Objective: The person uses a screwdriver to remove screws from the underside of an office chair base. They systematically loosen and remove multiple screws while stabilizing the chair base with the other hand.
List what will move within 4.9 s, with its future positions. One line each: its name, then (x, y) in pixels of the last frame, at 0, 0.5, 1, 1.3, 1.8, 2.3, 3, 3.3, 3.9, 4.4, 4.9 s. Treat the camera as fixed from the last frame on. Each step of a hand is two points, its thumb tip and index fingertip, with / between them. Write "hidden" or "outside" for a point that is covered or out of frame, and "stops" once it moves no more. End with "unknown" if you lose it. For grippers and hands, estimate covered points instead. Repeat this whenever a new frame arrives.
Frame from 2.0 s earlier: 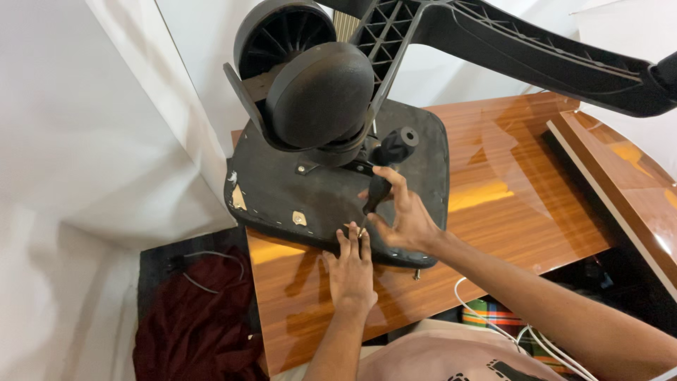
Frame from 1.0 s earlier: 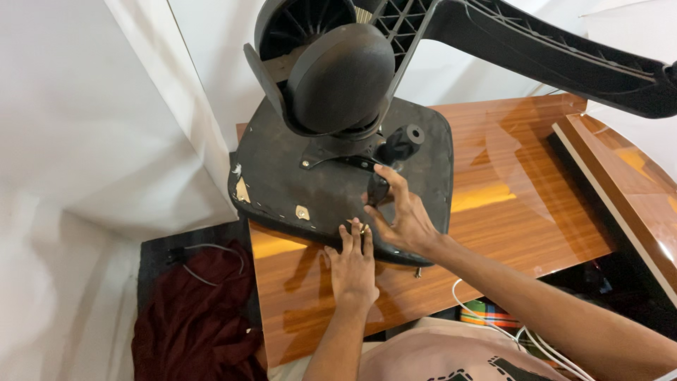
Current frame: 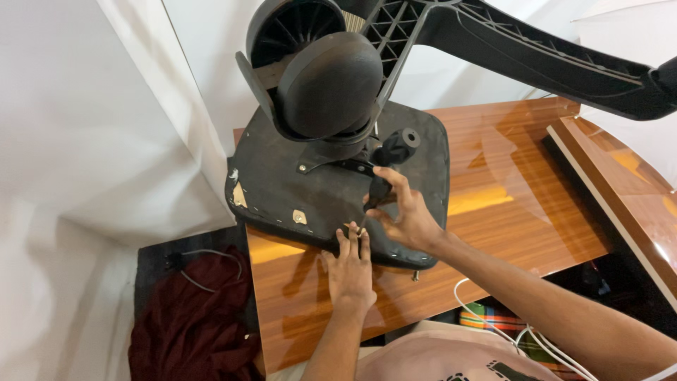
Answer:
left hand: (366, 294)/(364, 229) (366, 292)/(365, 229) (367, 294)/(364, 229) (367, 294)/(364, 230) (360, 283)/(361, 228) stops

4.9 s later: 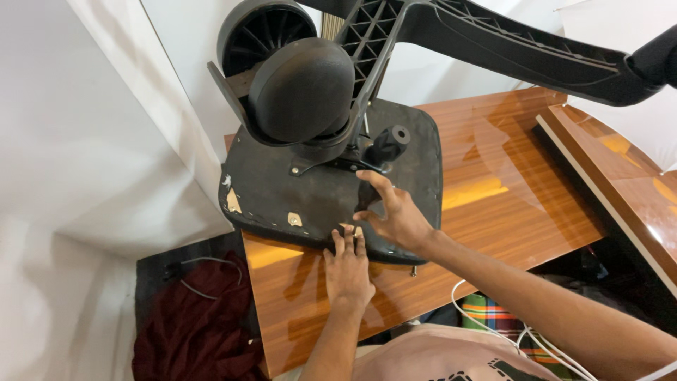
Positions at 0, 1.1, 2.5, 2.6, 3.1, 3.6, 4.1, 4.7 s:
black-handled screwdriver: (366, 198) (371, 193) (385, 191) (385, 188) (382, 202) (432, 175) (461, 195) (411, 227)
black office chair: (335, 142) (335, 142) (335, 142) (335, 142) (335, 142) (335, 142) (348, 135) (344, 127)
left hand: (364, 281)/(358, 229) (364, 282)/(360, 230) (365, 274)/(358, 231) (365, 275)/(359, 232) (367, 281)/(359, 236) (371, 285)/(361, 238) (383, 246)/(341, 243) (308, 217)/(284, 211)
right hand: (356, 218)/(362, 172) (359, 210)/(366, 165) (377, 205)/(394, 166) (377, 202)/(389, 160) (378, 211)/(386, 175) (433, 189)/(421, 176) (438, 192)/(450, 204) (392, 231)/(409, 240)

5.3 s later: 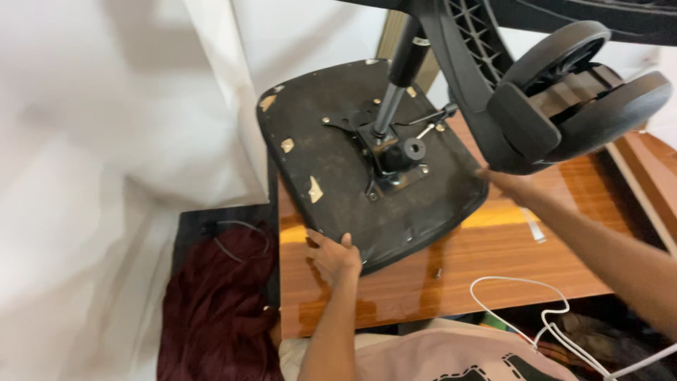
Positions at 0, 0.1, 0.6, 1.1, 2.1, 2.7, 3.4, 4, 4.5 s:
black-handled screwdriver: (455, 216) (458, 213) (471, 200) (449, 249) (452, 169) (441, 180) (423, 166) (423, 171) (429, 174)
black office chair: (381, 127) (379, 128) (372, 134) (376, 142) (376, 135) stops
left hand: (346, 236)/(301, 231) (348, 241)/(306, 241) (299, 238)/(274, 231) (273, 210)/(257, 209) (392, 186)/(389, 165) (393, 256)/(396, 208) stops
right hand: (468, 182)/(476, 186) (467, 176)/(480, 181) (457, 214)/(477, 219) (437, 262)/(463, 270) (449, 174)/(455, 157) (441, 189)/(450, 168) (421, 159)/(429, 147) (418, 160)/(429, 157) (427, 173)/(430, 165)

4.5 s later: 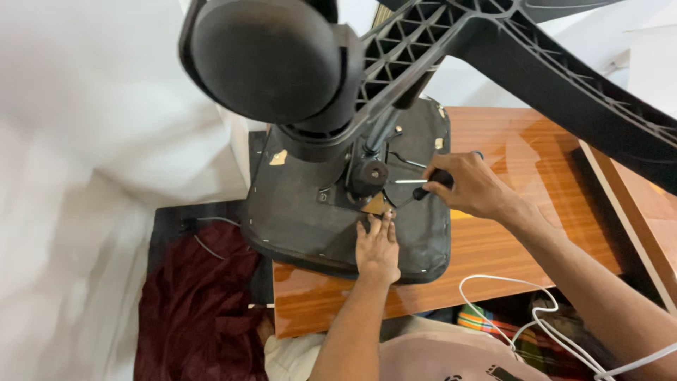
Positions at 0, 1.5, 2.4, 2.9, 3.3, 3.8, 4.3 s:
right hand: (426, 187)/(429, 178) (437, 186)/(434, 169) (426, 186)/(443, 177) (421, 191)/(424, 177) (430, 185)/(438, 178) (423, 182)/(437, 175) (412, 188)/(418, 176)

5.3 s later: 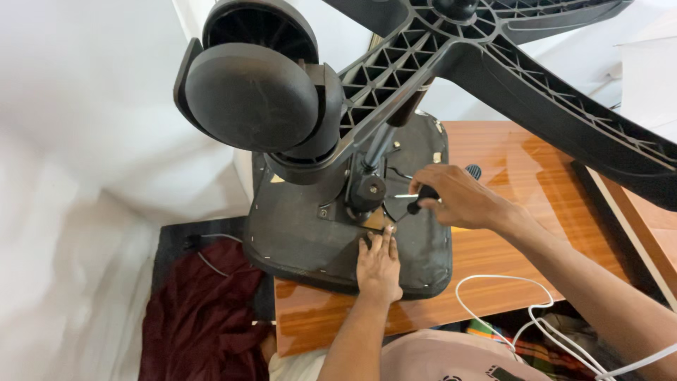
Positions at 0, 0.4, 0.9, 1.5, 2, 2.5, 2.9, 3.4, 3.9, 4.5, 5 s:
right hand: (423, 206)/(419, 194) (430, 196)/(444, 192) (425, 196)/(434, 192) (428, 208)/(427, 196) (438, 203)/(424, 190) (432, 206)/(423, 185) (431, 206)/(433, 195) (448, 209)/(430, 194) (440, 207)/(432, 187) (446, 204)/(429, 189) (432, 209)/(433, 190)

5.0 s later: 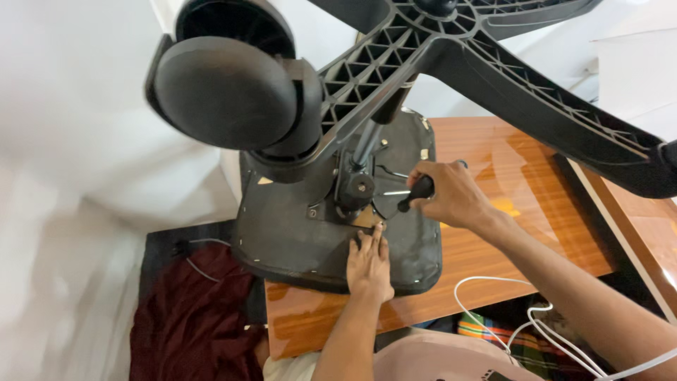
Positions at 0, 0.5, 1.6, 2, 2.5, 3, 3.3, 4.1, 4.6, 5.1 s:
black-handled screwdriver: (410, 198) (408, 198) (414, 208) (414, 209) (408, 212) (409, 210) (406, 213) (408, 205) (405, 201) (406, 198)
left hand: (387, 291)/(380, 236) (386, 288)/(380, 234) (385, 290)/(379, 225) (380, 291)/(375, 233) (379, 293)/(375, 241) (374, 262)/(374, 256) stops
right hand: (417, 205)/(417, 186) (403, 201)/(412, 183) (409, 204)/(427, 194) (412, 200)/(420, 191) (403, 215)/(408, 198) (421, 221)/(410, 204) (406, 206)/(417, 203) (408, 206)/(410, 193) (397, 188)/(415, 175) (417, 199)/(410, 184)

